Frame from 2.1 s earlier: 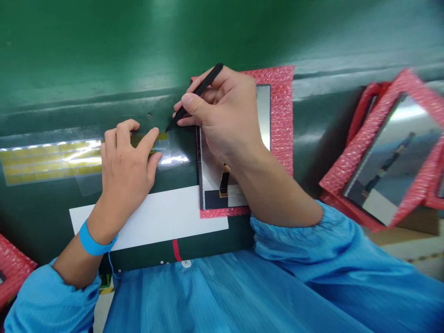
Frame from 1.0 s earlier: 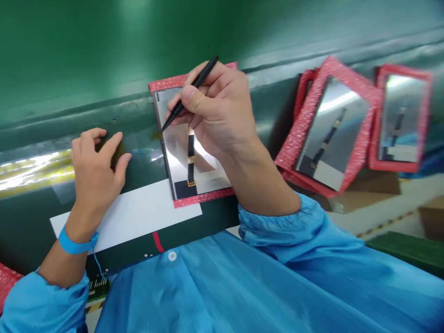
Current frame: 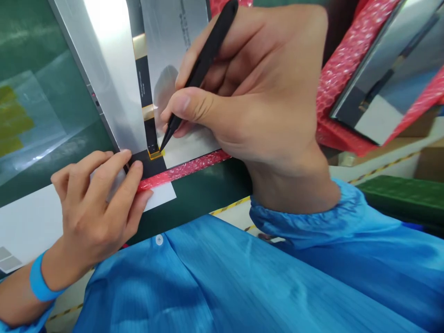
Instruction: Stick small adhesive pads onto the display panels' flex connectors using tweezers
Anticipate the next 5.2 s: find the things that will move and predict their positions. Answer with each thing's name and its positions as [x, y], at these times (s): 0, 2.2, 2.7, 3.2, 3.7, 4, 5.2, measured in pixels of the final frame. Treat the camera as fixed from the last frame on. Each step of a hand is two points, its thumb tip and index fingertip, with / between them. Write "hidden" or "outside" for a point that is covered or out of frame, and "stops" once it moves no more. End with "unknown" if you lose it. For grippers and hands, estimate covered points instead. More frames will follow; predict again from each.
black tweezers: [200, 72] hidden outside outside outside [188, 79] [182, 76]
small yellow tape piece: [156, 154] hidden [155, 168] [155, 168] [155, 168] [155, 168] hidden
small gray adhesive pad: [3, 253] [3, 253] [3, 253] [25, 263] [21, 280] [162, 148] [156, 158]
left hand: [141, 194]/[146, 170] [44, 265]/[6, 247] [57, 260]/[19, 240] [61, 259]/[19, 238] [39, 260]/outside [98, 225]/[92, 204] [143, 188]/[138, 160]

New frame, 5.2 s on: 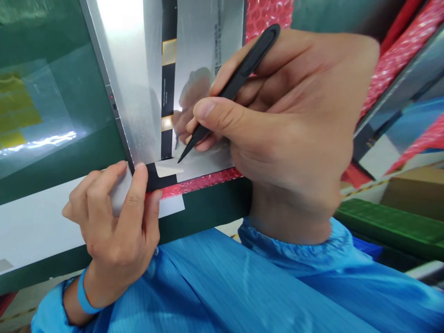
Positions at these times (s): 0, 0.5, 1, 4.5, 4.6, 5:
left hand: [150, 197]/[151, 168] [157, 199]/[165, 172] [159, 199]/[161, 171] unknown

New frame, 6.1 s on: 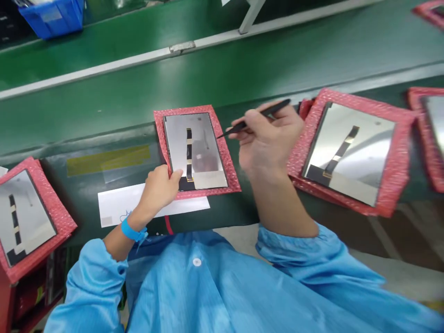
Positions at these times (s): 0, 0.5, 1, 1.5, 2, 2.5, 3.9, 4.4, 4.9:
black tweezers: [254, 118] [164, 135] [164, 135] [168, 131] [219, 152] [224, 150] [232, 150] [234, 149] [172, 176]
small yellow tape piece: hidden [147, 153] [147, 153] [151, 152] [197, 175] [200, 174] [199, 182] stops
left hand: [181, 170]/[174, 183] [147, 164]/[145, 152] [149, 164]/[151, 153] [149, 163]/[149, 152] [183, 187]/[189, 177] [187, 192]/[193, 179] [196, 196]/[201, 177] [197, 196]/[198, 177] [117, 229]/[115, 210]
right hand: [244, 112]/[256, 114] [153, 135]/[162, 134] [151, 137]/[164, 136] [156, 128]/[169, 130] [204, 151]/[216, 151] [205, 155]/[221, 154] [221, 149]/[225, 150] [218, 148]/[227, 151] [160, 182]/[165, 179]

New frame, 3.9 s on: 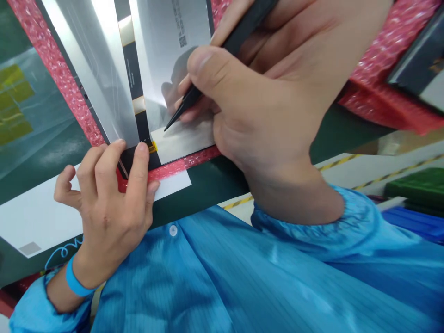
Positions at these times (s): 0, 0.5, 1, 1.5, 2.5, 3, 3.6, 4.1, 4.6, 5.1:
black tweezers: [221, 57] [226, 49] [52, 213] [8, 269] [21, 273] [168, 77] [148, 74] [139, 74] [143, 73] [143, 73]
small gray adhesive pad: [29, 249] [29, 249] [29, 249] [29, 249] [50, 262] [152, 153] stops
left hand: [151, 185]/[153, 147] [154, 184]/[148, 148] [53, 258]/[34, 237] [58, 251]/[46, 233] [45, 263]/[32, 236] unknown
right hand: [188, 60]/[201, 64] [180, 58]/[205, 66] [46, 215]/[45, 217] outside/[28, 253] outside/[42, 249] [123, 89]/[163, 78] [95, 83]/[155, 84] [93, 105]/[152, 87] [96, 101]/[150, 90] [103, 106]/[150, 92]

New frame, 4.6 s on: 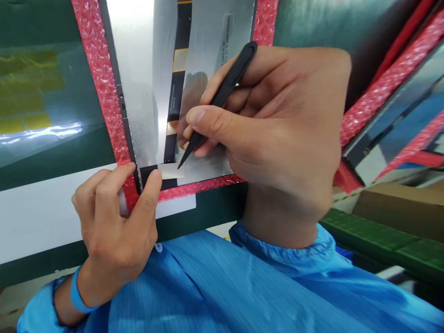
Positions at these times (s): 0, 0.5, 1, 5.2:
black tweezers: [218, 103] [218, 103] [218, 103] outside

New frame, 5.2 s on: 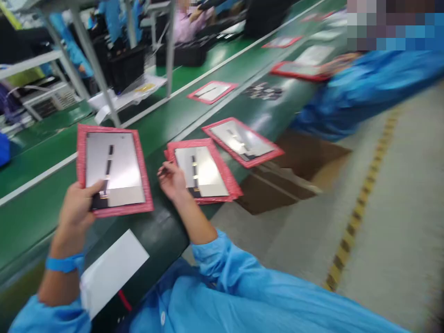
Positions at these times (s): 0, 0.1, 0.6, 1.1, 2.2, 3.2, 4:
black tweezers: [164, 171] [172, 170] [145, 195] [90, 234] [93, 235] [139, 211] [145, 208]
display panel on pink bubble wrap: [114, 170] [129, 193] [134, 218] [129, 218] stops
small yellow tape piece: hidden hidden hidden hidden [90, 257] [136, 230] [141, 230]
left hand: [110, 181]/[105, 175] [121, 200]/[118, 197] [124, 252]/[122, 260] [85, 292]/[92, 285] [94, 262]/[98, 248] [139, 247]/[140, 234] [141, 250]/[142, 233]
right hand: [161, 157]/[158, 161] [166, 160]/[167, 166] [139, 194]/[142, 192] [77, 240]/[91, 231] [81, 243]/[96, 233] [128, 214]/[141, 211] [139, 213]/[145, 211]

